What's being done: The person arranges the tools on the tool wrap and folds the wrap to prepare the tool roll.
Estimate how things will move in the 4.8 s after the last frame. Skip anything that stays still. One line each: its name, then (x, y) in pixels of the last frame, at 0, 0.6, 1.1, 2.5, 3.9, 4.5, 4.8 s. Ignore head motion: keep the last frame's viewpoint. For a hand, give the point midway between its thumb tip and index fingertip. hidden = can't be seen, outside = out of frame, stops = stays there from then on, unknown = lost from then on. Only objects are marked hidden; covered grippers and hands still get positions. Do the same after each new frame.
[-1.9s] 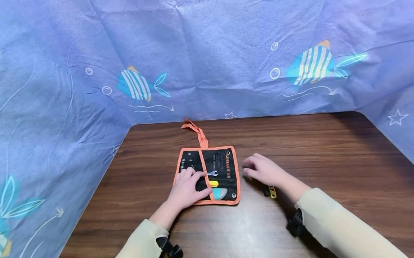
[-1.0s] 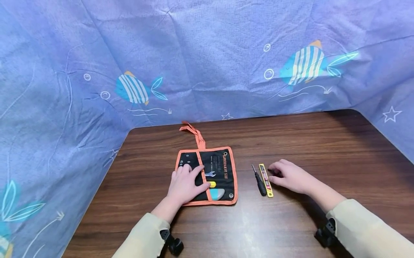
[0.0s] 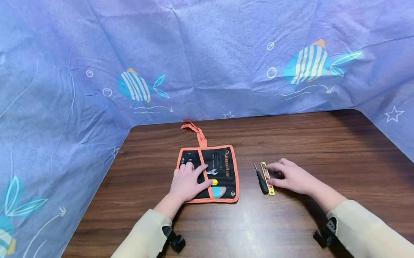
yellow voltage tester pen: (267, 178) (263, 178) (265, 178) (282, 179) (294, 174) (279, 168) (266, 164)
right hand: (269, 176) (267, 175) (268, 176) (280, 176) (301, 178) (289, 172) (275, 167)

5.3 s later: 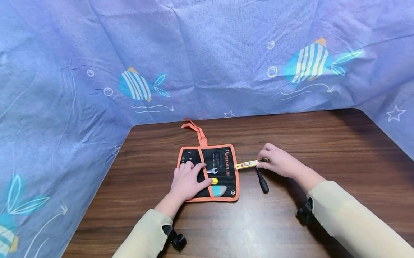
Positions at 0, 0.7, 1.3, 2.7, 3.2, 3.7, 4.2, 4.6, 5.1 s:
yellow voltage tester pen: (251, 164) (233, 165) (231, 164) (238, 153) (239, 153) (243, 158) (240, 154) (238, 151) (227, 160)
right hand: (259, 165) (239, 165) (222, 178) (229, 175) (236, 170) (245, 162) (243, 157) (242, 156) (231, 163)

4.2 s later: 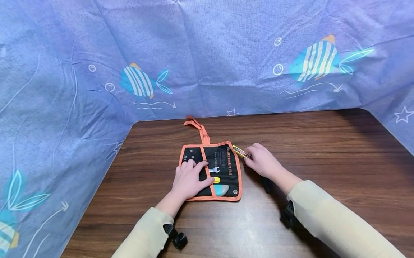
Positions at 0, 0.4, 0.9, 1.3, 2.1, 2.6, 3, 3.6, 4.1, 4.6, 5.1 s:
yellow voltage tester pen: (243, 153) (242, 151) (230, 159) (221, 162) (219, 163) (222, 164) (221, 164) (218, 165) (213, 164) stops
right hand: (247, 157) (246, 155) (234, 162) (225, 164) (220, 164) (231, 167) (229, 166) (228, 167) (218, 166) (211, 168) (225, 159)

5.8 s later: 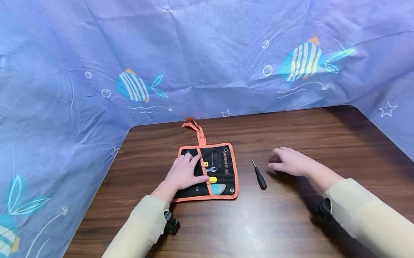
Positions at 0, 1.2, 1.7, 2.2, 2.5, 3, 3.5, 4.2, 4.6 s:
black screwdriver: (259, 176) (258, 159) (241, 154) (219, 154) (214, 155) (211, 155) (208, 156) (206, 156) (204, 157)
right hand: (271, 163) (267, 168) (248, 161) (226, 156) (217, 156) (214, 157) (213, 158) (211, 158) (208, 159)

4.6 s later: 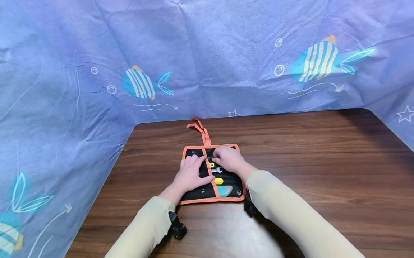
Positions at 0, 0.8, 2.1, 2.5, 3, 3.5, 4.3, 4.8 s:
black tool wrap with orange trim: (213, 173) (213, 174) (213, 169) (213, 166) (212, 165) stops
left hand: (211, 167) (211, 169) (196, 187) (199, 173) (199, 175) (195, 176) (197, 171) (200, 164)
right hand: (214, 160) (221, 166) (227, 186) (220, 180) (221, 177) (229, 176) (226, 173) (224, 163)

